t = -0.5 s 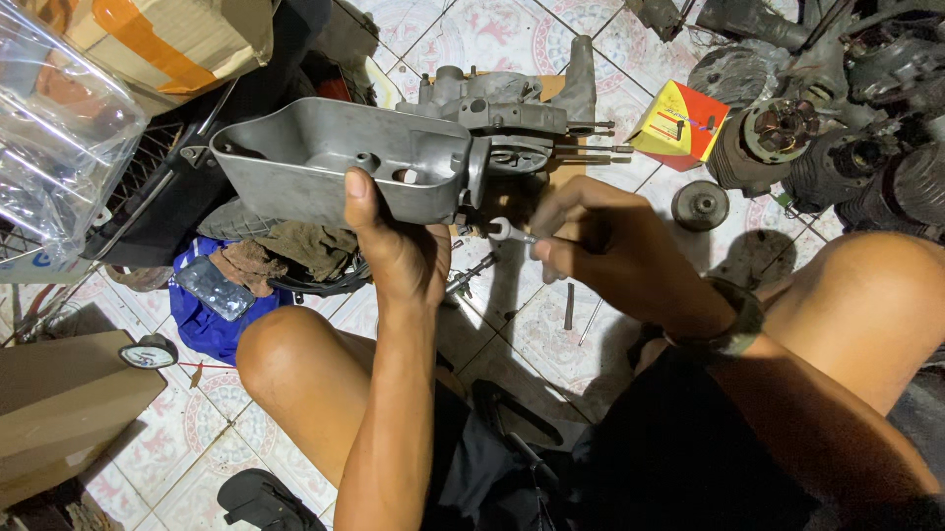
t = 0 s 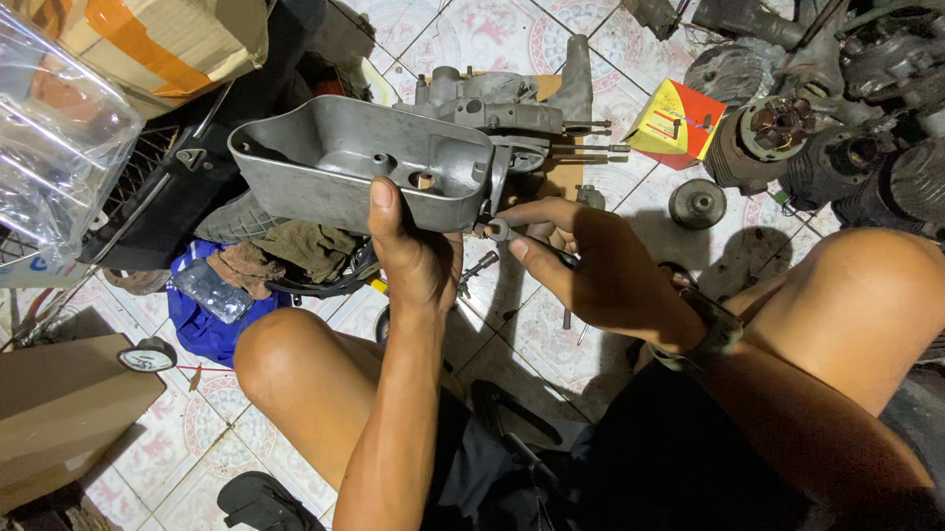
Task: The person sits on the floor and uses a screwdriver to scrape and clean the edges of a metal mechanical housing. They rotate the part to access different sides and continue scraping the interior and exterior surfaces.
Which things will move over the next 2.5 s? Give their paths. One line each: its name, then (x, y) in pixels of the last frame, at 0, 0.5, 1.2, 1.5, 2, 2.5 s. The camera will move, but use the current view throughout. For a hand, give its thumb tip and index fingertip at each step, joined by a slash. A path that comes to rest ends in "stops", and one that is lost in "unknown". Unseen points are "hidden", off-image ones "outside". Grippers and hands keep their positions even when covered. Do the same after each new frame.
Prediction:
left hand: (382, 195)/(398, 146) (397, 202)/(400, 150) (401, 200)/(406, 150) (405, 203)/(407, 149) (394, 207)/(422, 154) (398, 201)/(417, 159)

